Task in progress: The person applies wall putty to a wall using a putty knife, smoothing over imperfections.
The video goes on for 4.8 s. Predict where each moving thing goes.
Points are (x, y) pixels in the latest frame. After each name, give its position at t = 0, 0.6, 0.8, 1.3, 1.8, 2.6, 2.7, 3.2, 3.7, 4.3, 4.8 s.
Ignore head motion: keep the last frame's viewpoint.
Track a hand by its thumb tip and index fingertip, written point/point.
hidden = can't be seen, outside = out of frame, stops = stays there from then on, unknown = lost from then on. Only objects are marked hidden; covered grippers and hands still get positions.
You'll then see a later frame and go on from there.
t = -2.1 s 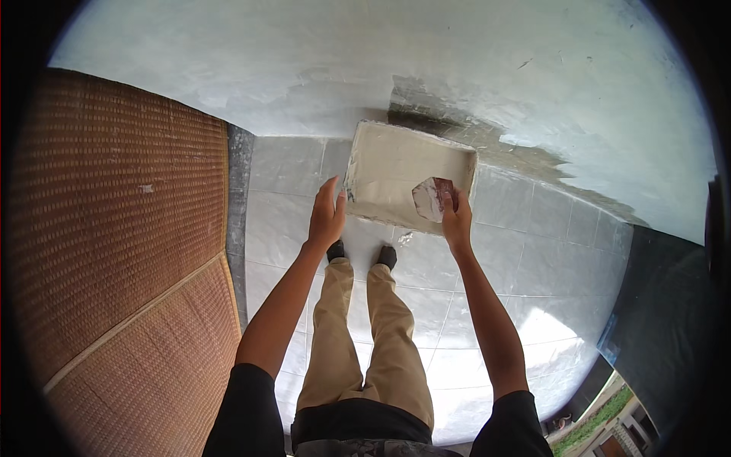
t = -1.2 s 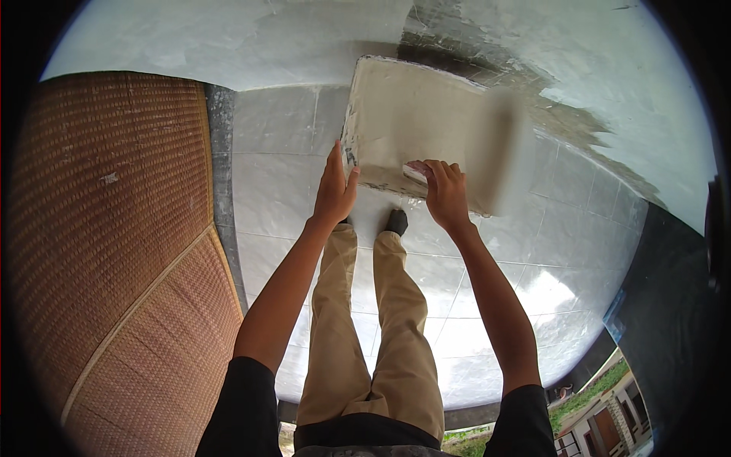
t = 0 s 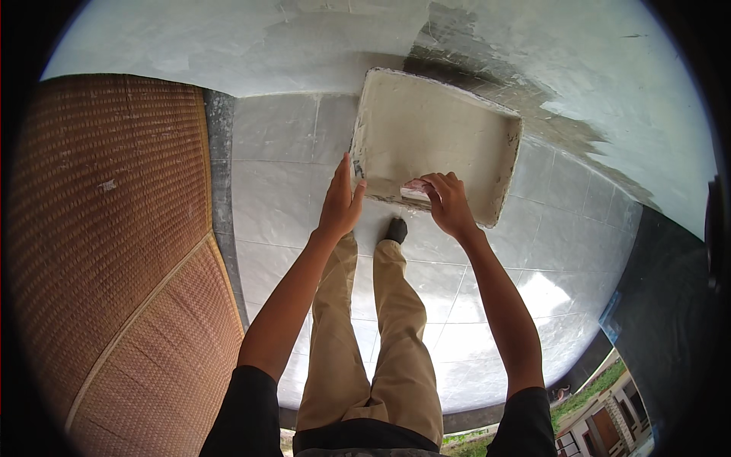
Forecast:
red putty scraper: (417, 190) (424, 187) (440, 185) (515, 121) hidden hidden hidden hidden hidden hidden hidden
right hand: (429, 189)/(420, 180) (431, 176)/(422, 170) (442, 175)/(436, 168) (541, 119)/(513, 97) unknown

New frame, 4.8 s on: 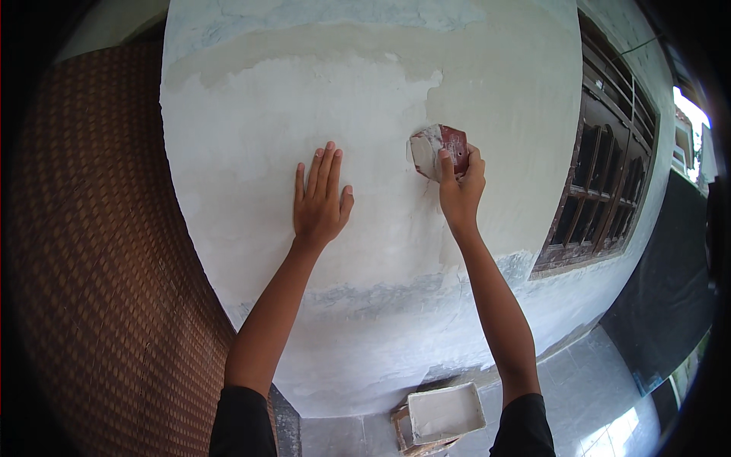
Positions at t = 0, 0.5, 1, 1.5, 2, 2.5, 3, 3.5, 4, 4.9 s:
red putty scraper: (439, 152) (431, 155) (433, 153) (442, 152) (449, 158) (463, 149) (468, 148) (460, 148) (437, 157) (471, 157)
right hand: (445, 151)/(456, 143) (439, 154)/(450, 147) (440, 154)/(451, 146) (447, 151)/(456, 145) (456, 156)/(464, 151) (468, 149)/(479, 143) (474, 146)/(482, 144) (466, 148)/(473, 144) (441, 157)/(449, 151) (477, 157)/(483, 155)

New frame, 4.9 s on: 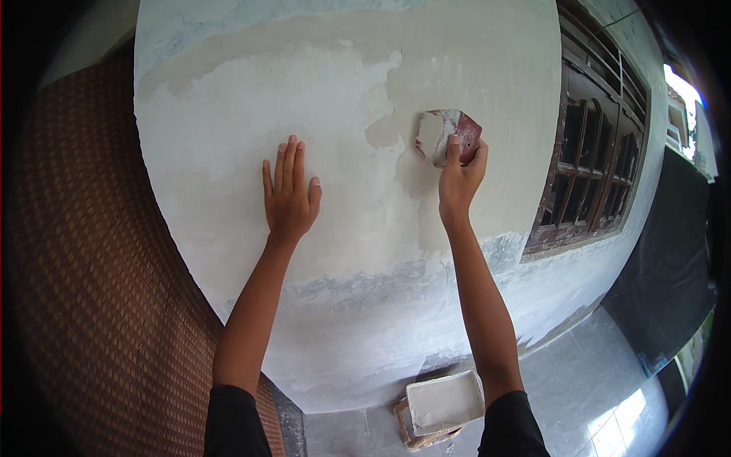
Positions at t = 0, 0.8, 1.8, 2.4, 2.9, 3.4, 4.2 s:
red putty scraper: (448, 137) (484, 210) (462, 403) (436, 421) (440, 426) (443, 426) (438, 419)
left hand: (309, 179)/(300, 143) (347, 223)/(326, 190) (398, 409)/(387, 395) (416, 430)/(402, 423) (420, 430)/(405, 423) unknown
right hand: (453, 137)/(461, 134) (492, 208)/(490, 205) (466, 400)/(468, 396) (442, 419)/(439, 417) (447, 423)/(444, 421) (449, 424)/(446, 422) (442, 416)/(440, 413)

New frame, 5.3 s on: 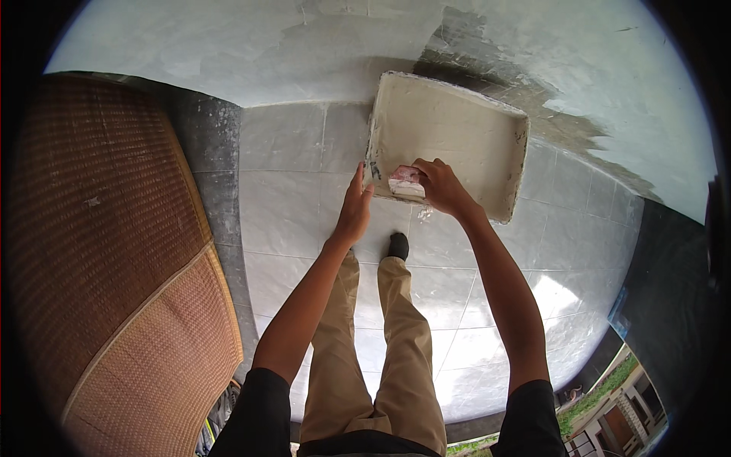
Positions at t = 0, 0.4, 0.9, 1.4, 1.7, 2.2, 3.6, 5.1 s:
red putty scraper: (407, 182) (431, 180) (465, 140) hidden hidden hidden hidden hidden
left hand: (370, 186)/(359, 163) (367, 193)/(353, 168) (326, 158)/(309, 122) unknown
right hand: (415, 178)/(415, 172) (431, 170)/(433, 166) (482, 137)/(470, 127) unknown

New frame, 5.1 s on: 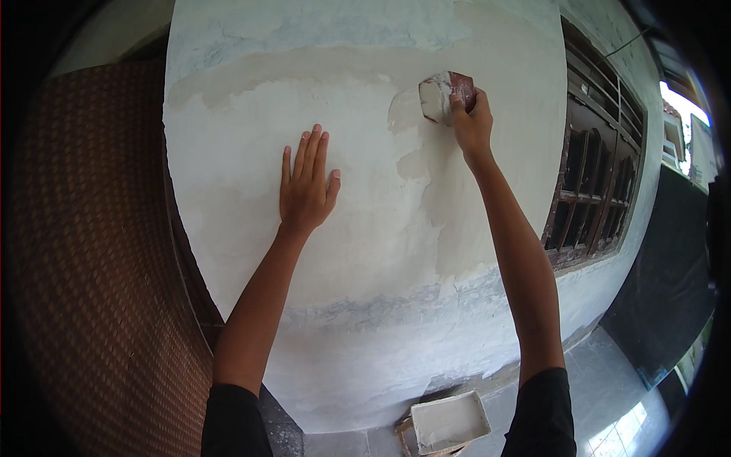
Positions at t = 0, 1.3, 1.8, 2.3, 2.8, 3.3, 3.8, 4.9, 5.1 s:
red putty scraper: (447, 97) (467, 100) (467, 93) (454, 105) (480, 104) (430, 100) (474, 90) (461, 88) (454, 98)
right hand: (456, 97)/(465, 90) (469, 98)/(477, 94) (468, 93)/(475, 89) (465, 104)/(476, 97) (480, 102)/(488, 100) (447, 97)/(456, 90) (477, 90)/(485, 90) (468, 89)/(473, 87) (462, 97)/(472, 94)

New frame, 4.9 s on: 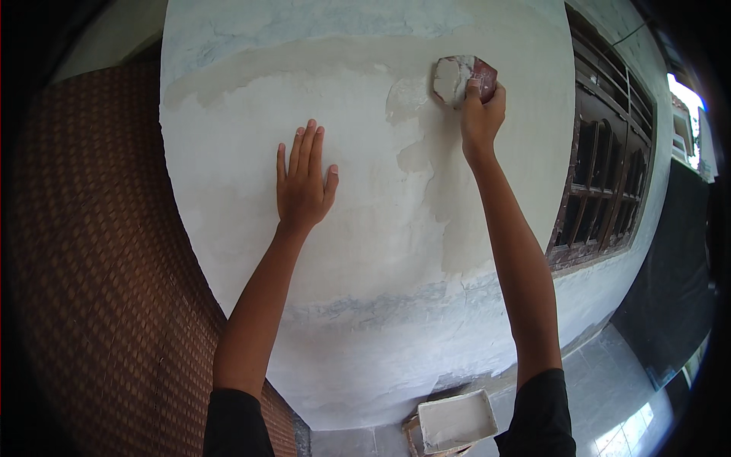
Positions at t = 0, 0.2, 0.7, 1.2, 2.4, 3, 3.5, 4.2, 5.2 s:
red putty scraper: (464, 81) (456, 92) (483, 99) (442, 111) (481, 93) (480, 106) (452, 109) (447, 96) (492, 97)
right hand: (470, 82)/(476, 80) (464, 91)/(475, 88) (482, 99)/(489, 97) (461, 107)/(469, 99) (478, 94)/(486, 91) (483, 104)/(489, 100) (474, 105)/(480, 99) (463, 91)/(469, 85) (493, 93)/(499, 93)

